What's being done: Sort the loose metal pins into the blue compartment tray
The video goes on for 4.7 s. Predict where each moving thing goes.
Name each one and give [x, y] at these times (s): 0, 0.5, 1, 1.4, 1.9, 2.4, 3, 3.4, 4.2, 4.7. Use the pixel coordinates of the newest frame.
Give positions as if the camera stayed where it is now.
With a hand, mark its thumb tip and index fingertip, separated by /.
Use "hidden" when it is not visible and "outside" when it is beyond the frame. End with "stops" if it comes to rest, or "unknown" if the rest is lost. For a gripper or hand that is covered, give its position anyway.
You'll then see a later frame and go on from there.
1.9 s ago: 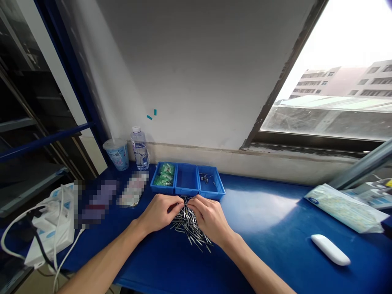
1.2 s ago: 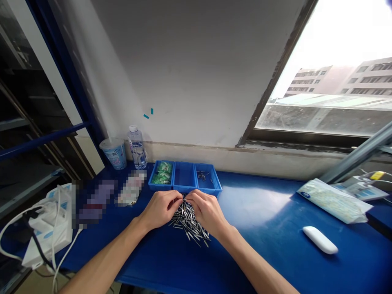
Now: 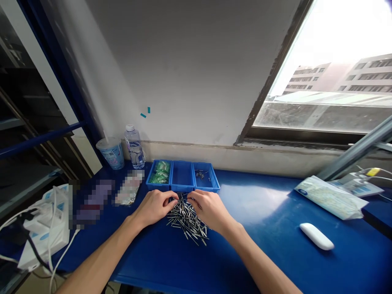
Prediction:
left hand: [177, 201]/[179, 201] [178, 201]/[181, 203] [182, 201]/[185, 199] [183, 201]/[181, 209] [181, 203]/[181, 209] [180, 202]/[178, 210] [181, 202]/[181, 208] stops
right hand: [191, 197]/[188, 200] [189, 202]/[186, 206] [188, 195]/[185, 201] [185, 202]/[180, 204] [184, 202]/[185, 210] [186, 200]/[186, 208] [186, 200]/[185, 205] stops

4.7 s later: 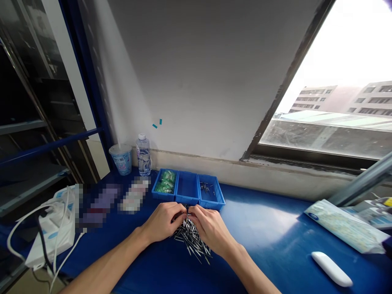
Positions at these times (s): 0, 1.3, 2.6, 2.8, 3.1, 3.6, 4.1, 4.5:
left hand: [187, 213]/[186, 219] [186, 211]/[185, 215] [184, 211]/[185, 214] [184, 212]/[185, 215] [184, 210]/[184, 214] [184, 207]/[187, 200] [186, 213]/[186, 218] [187, 211]/[187, 218]
right hand: [191, 213]/[189, 217] [196, 209]/[192, 215] [204, 210]/[202, 210] [204, 210]/[203, 213] [204, 210]/[204, 214] [198, 205]/[195, 209] [191, 213]/[188, 218] [194, 211]/[189, 214]

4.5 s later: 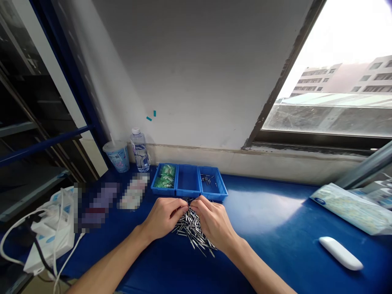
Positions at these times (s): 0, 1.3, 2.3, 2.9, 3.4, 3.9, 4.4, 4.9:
silver metal pin: [189, 205] [218, 179] hidden hidden hidden hidden hidden hidden
silver metal pin: hidden hidden [187, 204] [187, 208] [188, 207] [188, 206] [189, 206] [216, 176]
left hand: [187, 206]/[188, 212] [183, 200]/[183, 206] [182, 207]/[185, 205] [189, 213]/[190, 214] [186, 208]/[189, 209] [186, 207]/[187, 212] [187, 208]/[188, 213] [180, 199]/[179, 206]
right hand: [195, 206]/[190, 209] [225, 185]/[219, 182] [192, 208]/[192, 212] [188, 207]/[190, 213] [190, 207]/[189, 211] [191, 206]/[188, 207] [193, 205]/[192, 211] [222, 185]/[218, 180]

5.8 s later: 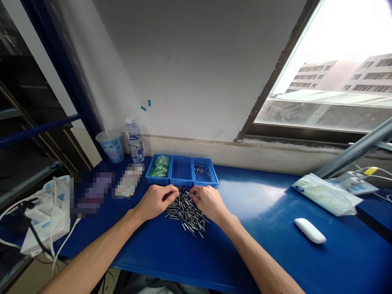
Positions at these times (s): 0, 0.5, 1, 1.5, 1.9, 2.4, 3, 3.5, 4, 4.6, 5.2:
silver metal pin: hidden [184, 193] [181, 193] [182, 194] [182, 191] [183, 194] [204, 174] hidden hidden hidden hidden
right hand: [192, 194]/[190, 195] [183, 192]/[185, 194] [183, 192]/[185, 199] [187, 190]/[187, 202] [189, 191]/[184, 197] [187, 192]/[188, 203] [206, 178]/[207, 176] [187, 203]/[189, 204] [187, 201]/[187, 204] [187, 194]/[183, 195] [182, 195]/[186, 207]

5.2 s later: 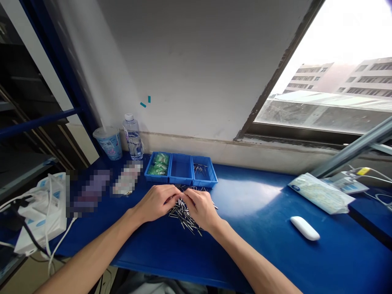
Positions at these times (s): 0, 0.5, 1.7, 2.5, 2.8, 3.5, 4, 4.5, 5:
silver metal pin: [181, 193] [181, 189] [202, 171] hidden hidden hidden hidden hidden hidden
left hand: [179, 196]/[182, 200] [177, 191]/[177, 196] [172, 187]/[172, 192] [171, 204]/[169, 207] [175, 201]/[173, 206] [176, 193]/[175, 199] [175, 194]/[174, 201] [176, 195]/[176, 200] [176, 196]/[179, 200]
right hand: [182, 192]/[185, 204] [189, 188]/[181, 192] [208, 176]/[202, 177] [182, 200]/[184, 205] [179, 202]/[178, 201] [185, 192]/[182, 195] stops

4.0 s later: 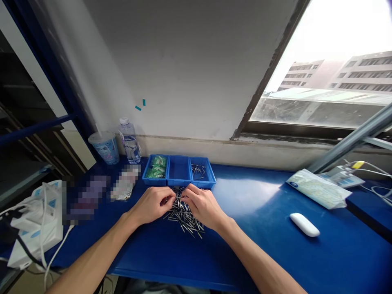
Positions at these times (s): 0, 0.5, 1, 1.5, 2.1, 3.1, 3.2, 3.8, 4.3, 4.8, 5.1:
silver metal pin: [178, 196] [178, 196] [179, 196] [178, 199] [177, 194] [178, 197] [178, 197] [196, 164] hidden hidden hidden
left hand: [174, 196]/[173, 203] [175, 197]/[174, 202] [175, 198]/[177, 202] [173, 199]/[173, 207] [174, 198]/[173, 206] [175, 200]/[174, 206] [175, 200]/[175, 207] [167, 200]/[168, 201] [165, 203]/[165, 207] [169, 203]/[171, 204] [173, 197]/[176, 199]
right hand: [184, 194]/[182, 198] [184, 195]/[182, 198] [184, 196]/[183, 199] [180, 196]/[183, 200] [181, 198]/[180, 197] [182, 197]/[182, 200] [181, 198]/[181, 200] [202, 172]/[198, 164] [190, 187]/[190, 191] [177, 201]/[177, 203] [181, 196]/[180, 202]

